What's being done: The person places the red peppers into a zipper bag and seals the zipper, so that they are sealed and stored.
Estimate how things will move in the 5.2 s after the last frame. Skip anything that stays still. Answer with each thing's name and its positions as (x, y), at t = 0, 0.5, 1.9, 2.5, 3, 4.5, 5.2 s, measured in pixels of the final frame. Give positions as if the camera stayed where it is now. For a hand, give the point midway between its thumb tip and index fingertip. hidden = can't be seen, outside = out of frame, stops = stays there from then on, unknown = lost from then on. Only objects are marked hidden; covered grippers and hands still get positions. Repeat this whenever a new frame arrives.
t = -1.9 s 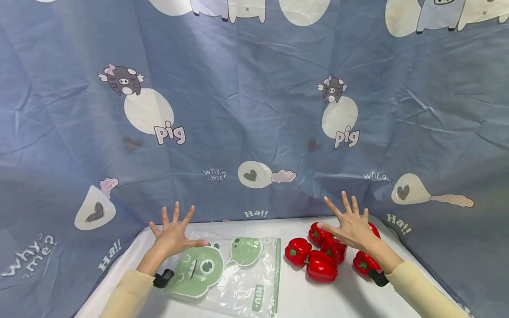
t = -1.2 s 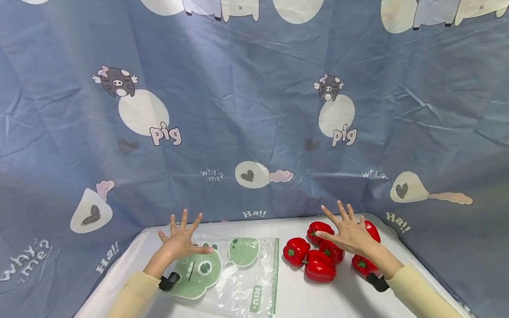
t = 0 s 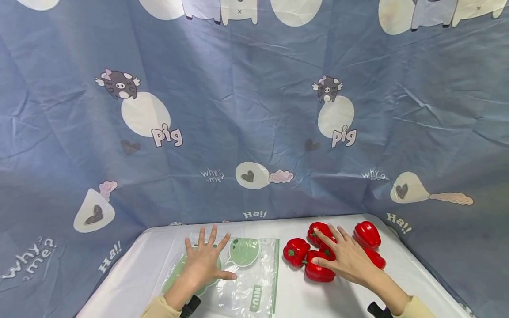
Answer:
left hand: (228, 254) (245, 268) (265, 295) (257, 283) (255, 274) (255, 270) (255, 270)
right hand: (310, 244) (314, 255) (313, 262) (315, 265) (316, 266) (320, 270) (320, 268)

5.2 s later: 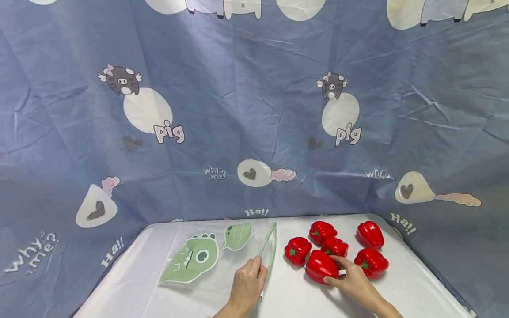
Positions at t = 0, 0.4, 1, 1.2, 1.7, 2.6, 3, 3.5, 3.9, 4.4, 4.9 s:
red bell pepper: (321, 268) (320, 265) (314, 260) (309, 259) (296, 259) (280, 261) (276, 268) (273, 273) (270, 275) (266, 276) (259, 276)
left hand: (256, 268) (256, 268) (256, 269) (256, 269) (256, 269) (258, 270) (259, 271) (260, 271) (261, 275) stops
right hand: (322, 267) (321, 265) (313, 259) (309, 258) (295, 258) (280, 260) (275, 266) (272, 271) (271, 274) (268, 277) (265, 276)

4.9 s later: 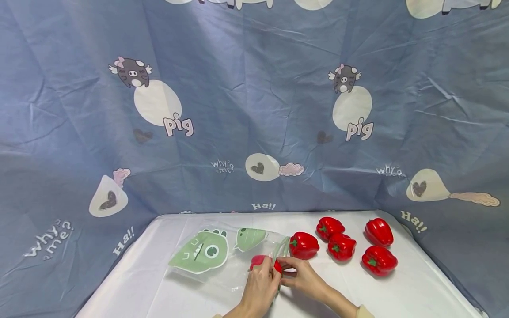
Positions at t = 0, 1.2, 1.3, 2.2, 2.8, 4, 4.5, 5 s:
red bell pepper: (266, 269) (253, 270) stops
right hand: (271, 269) (264, 273) (264, 273) (262, 273) (263, 273) (281, 264) (288, 256) (301, 241)

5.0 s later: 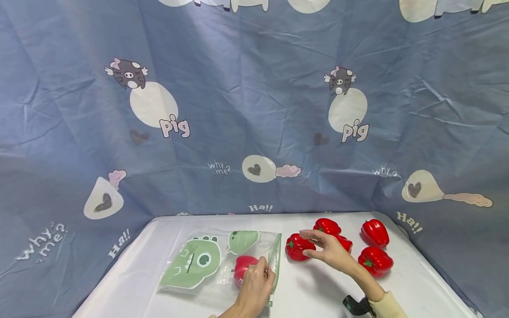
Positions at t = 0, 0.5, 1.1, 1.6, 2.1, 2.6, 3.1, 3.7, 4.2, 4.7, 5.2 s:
red bell pepper: (300, 247) (300, 247) (300, 247) (300, 247) (299, 249) (298, 249) (298, 249) (298, 248) (299, 245) (299, 251) (287, 262)
right hand: (297, 243) (302, 237) (301, 238) (300, 242) (299, 245) (299, 247) (298, 248) (298, 247) (299, 244) (298, 248) (287, 258)

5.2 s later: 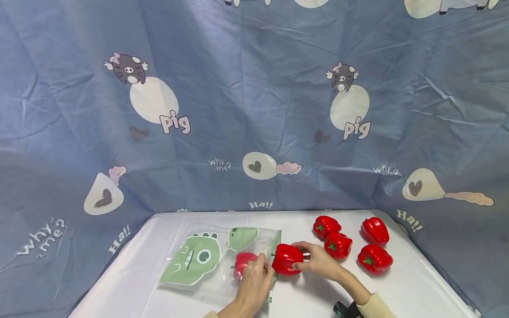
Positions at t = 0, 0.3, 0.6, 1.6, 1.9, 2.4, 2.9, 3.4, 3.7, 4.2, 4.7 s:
red bell pepper: (287, 260) (285, 261) (283, 264) (275, 267) (274, 267) (270, 269) (262, 269) (257, 269) (252, 268) stops
right hand: (287, 255) (284, 257) (281, 259) (276, 263) (277, 264) (272, 265) (266, 268) stops

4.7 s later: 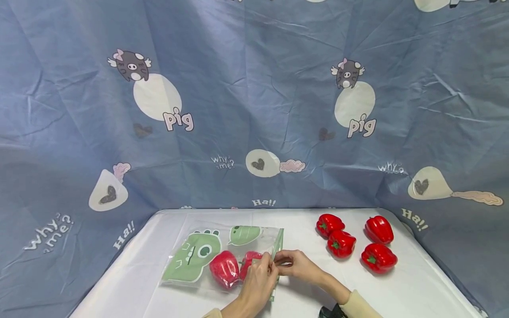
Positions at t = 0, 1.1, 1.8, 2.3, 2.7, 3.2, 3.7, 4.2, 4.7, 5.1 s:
right hand: (267, 266) (289, 261) (322, 259) (351, 247) (368, 245) (383, 246) (385, 249) (384, 251) (378, 255) (377, 258)

